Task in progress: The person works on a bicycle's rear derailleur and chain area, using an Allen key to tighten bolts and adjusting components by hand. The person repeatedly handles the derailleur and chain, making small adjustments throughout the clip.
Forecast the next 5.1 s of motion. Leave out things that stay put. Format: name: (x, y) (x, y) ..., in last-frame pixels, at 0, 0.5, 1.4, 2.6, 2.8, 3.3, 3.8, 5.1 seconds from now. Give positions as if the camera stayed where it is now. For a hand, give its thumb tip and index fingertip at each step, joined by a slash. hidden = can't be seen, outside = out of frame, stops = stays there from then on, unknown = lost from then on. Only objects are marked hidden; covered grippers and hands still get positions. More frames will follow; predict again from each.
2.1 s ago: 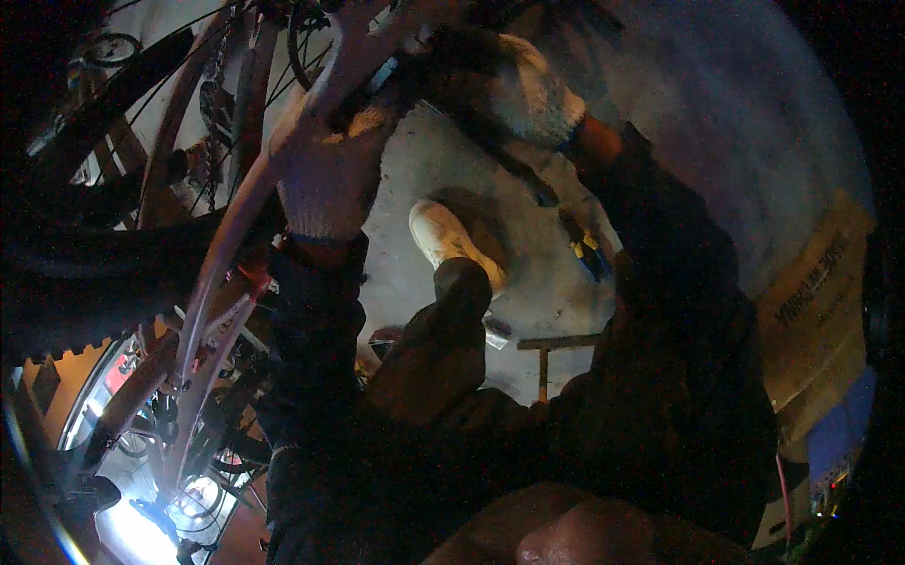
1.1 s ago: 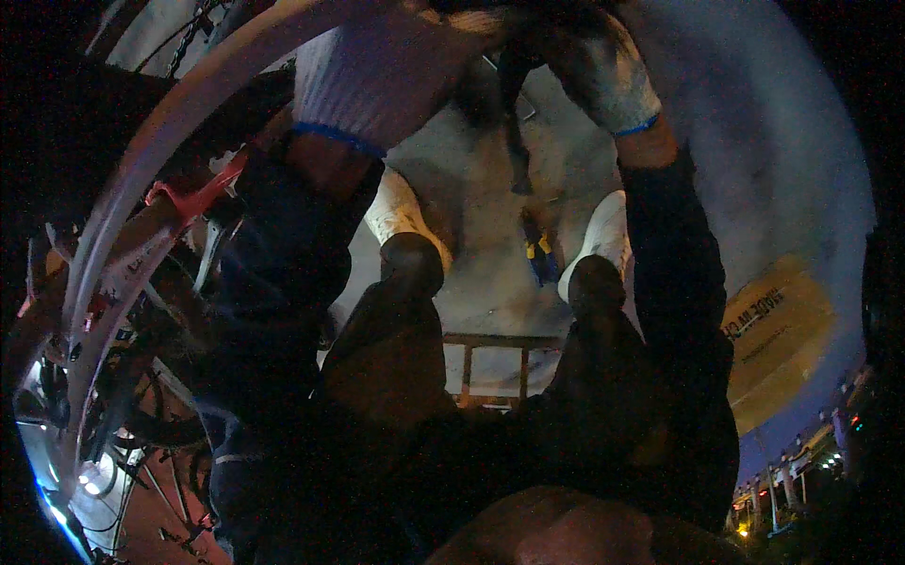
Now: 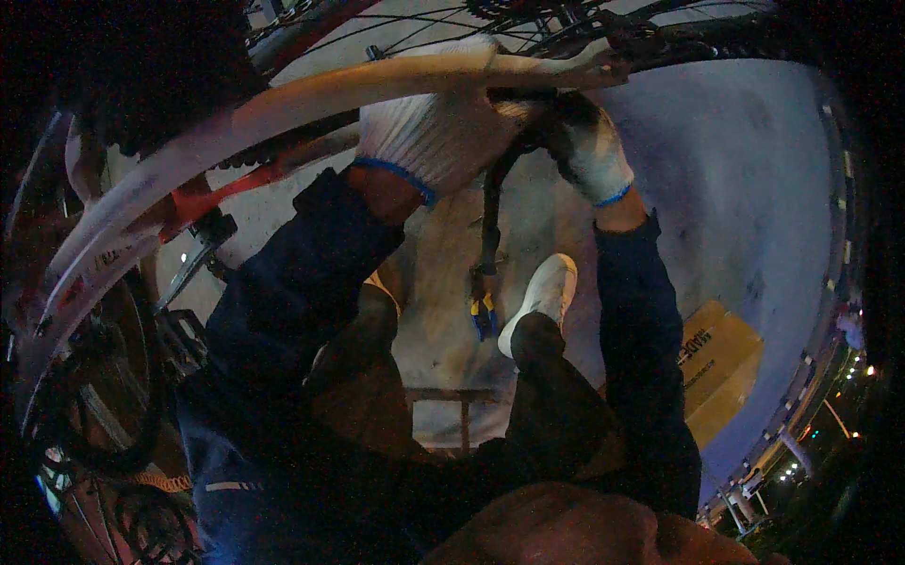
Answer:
black bicycle kickstand: (492, 184) (488, 178) (520, 174) hidden hidden (500, 165) (507, 178) hidden
left hand: (529, 108)/(501, 79) (504, 119)/(504, 88) (494, 112)/(524, 69) (486, 122)/(504, 67) (475, 118)/(489, 64) (502, 120)/(501, 66) (502, 123)/(507, 69) (474, 139)/(474, 85)
right hand: (544, 131)/(531, 110) (527, 126)/(520, 103) (498, 154)/(476, 127) (507, 140)/(504, 111) (501, 145)/(495, 117) (471, 142)/(469, 106) (492, 147)/(512, 106) (494, 145)/(508, 105)

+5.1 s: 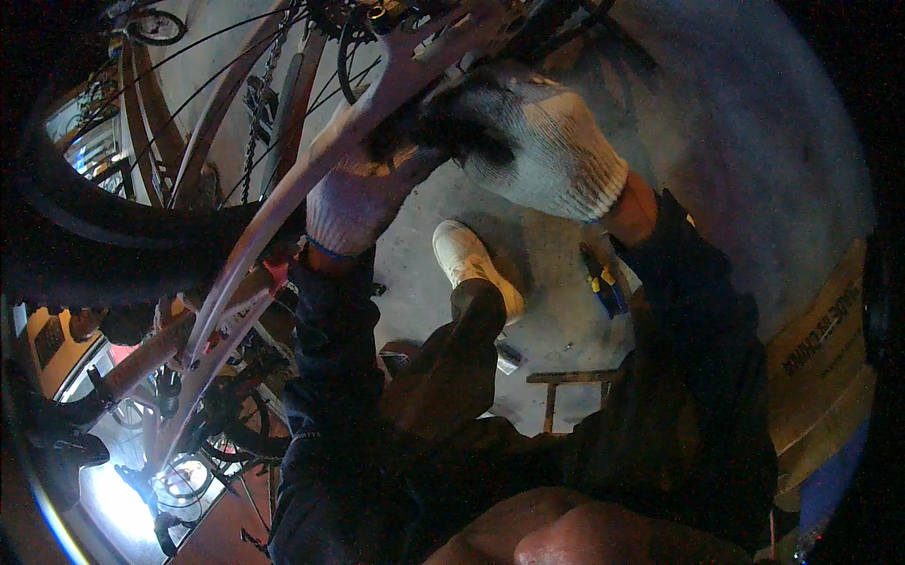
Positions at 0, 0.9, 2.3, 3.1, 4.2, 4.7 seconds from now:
black bicycle kickstand: hidden hidden hidden (491, 191) (511, 188) (498, 193)
left hand: (443, 151)/(420, 101) (422, 145)/(400, 107) (437, 139)/(416, 91) (440, 134)/(426, 87) (458, 117)/(452, 87) (380, 82)/(438, 63)
right hand: (467, 146)/(446, 106) (467, 146)/(458, 107) (469, 147)/(461, 109) (475, 132)/(466, 106) (494, 108)/(487, 75) (494, 96)/(494, 64)

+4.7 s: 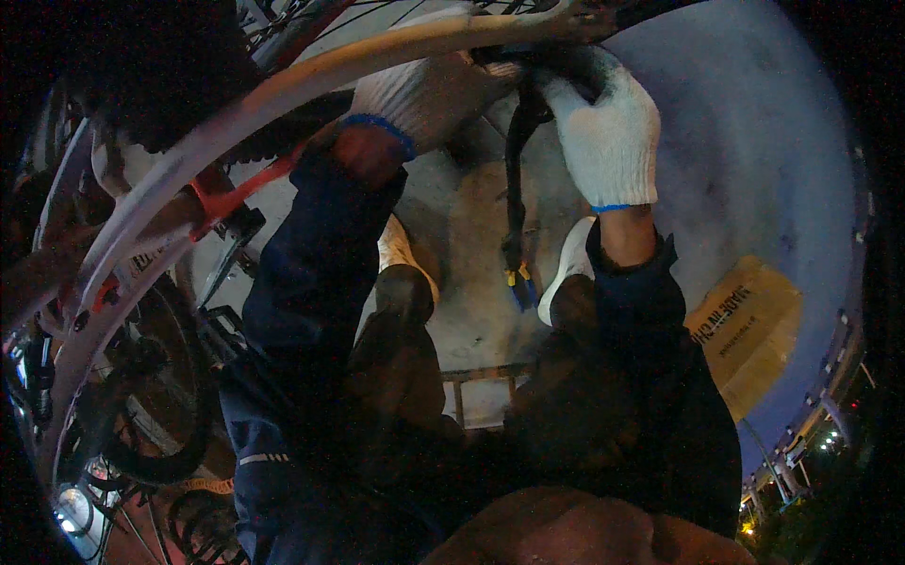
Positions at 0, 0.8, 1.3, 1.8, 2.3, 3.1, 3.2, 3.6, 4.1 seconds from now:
black bicycle kickstand: (513, 158) (511, 159) (509, 158) (511, 160) (509, 163) (513, 179) (515, 176) (501, 162) (513, 157)
left hand: (444, 22)/(498, 33) (511, 63)/(493, 39) (508, 62)/(494, 32) (503, 73)/(483, 46) (509, 66)/(483, 32) (486, 69)/(460, 46) (487, 67)/(464, 41) (456, 53)/(449, 18) (501, 61)/(500, 46)
right hand: (553, 77)/(557, 55) (556, 70)/(563, 52) (557, 69)/(568, 58) (551, 68)/(557, 56) (544, 61)/(550, 47) (530, 224)/(526, 212) (530, 226)/(527, 216) (548, 186)/(552, 177) (561, 80)/(565, 55)

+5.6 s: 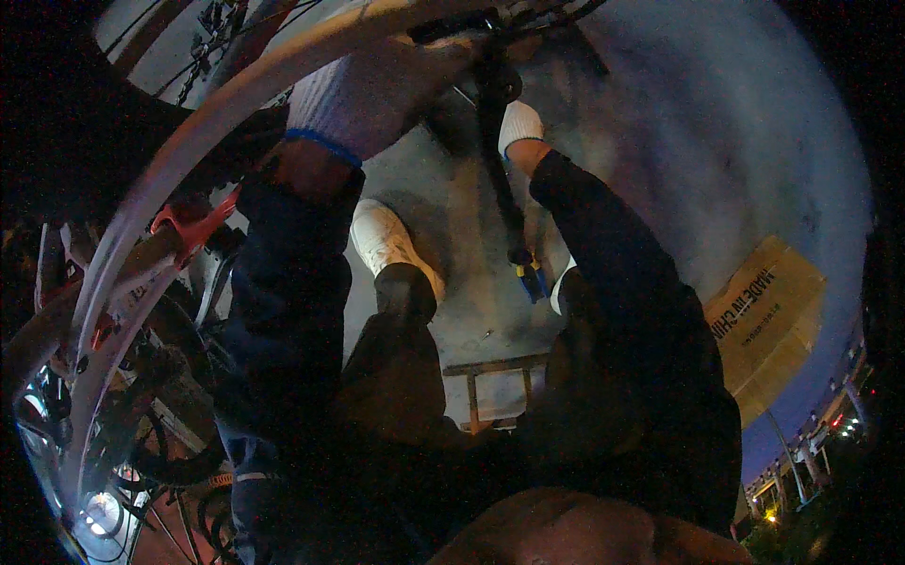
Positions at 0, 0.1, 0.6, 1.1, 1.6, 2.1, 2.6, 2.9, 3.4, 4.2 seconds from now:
silver L-shaped Allen key: (470, 99) (481, 100) (592, 125) (547, 122) (577, 116) (618, 113) (627, 102) (611, 123) (602, 121) (596, 127)
black bicycle kickstand: (491, 148) (490, 146) (486, 145) (477, 150) (479, 152) (479, 157) (475, 160) (485, 156) (485, 160) (474, 161)
left hand: (453, 45)/(454, 22) (452, 54)/(455, 33) (482, 53)/(465, 29) (473, 31)/(459, 18) (471, 36)/(466, 10) (486, 28)/outside (484, 27)/outside (510, 19)/outside (521, 20)/outside (490, 15)/outside
right hand: (497, 119)/(503, 117) (501, 127)/(508, 123) (603, 159)/(597, 144) (571, 142)/(574, 145) (591, 103)/(587, 116) (597, 70)/(596, 91) (590, 46)/(588, 68) (583, 51)/(575, 75) (550, 47)/(567, 62) (514, 35)/(529, 58)

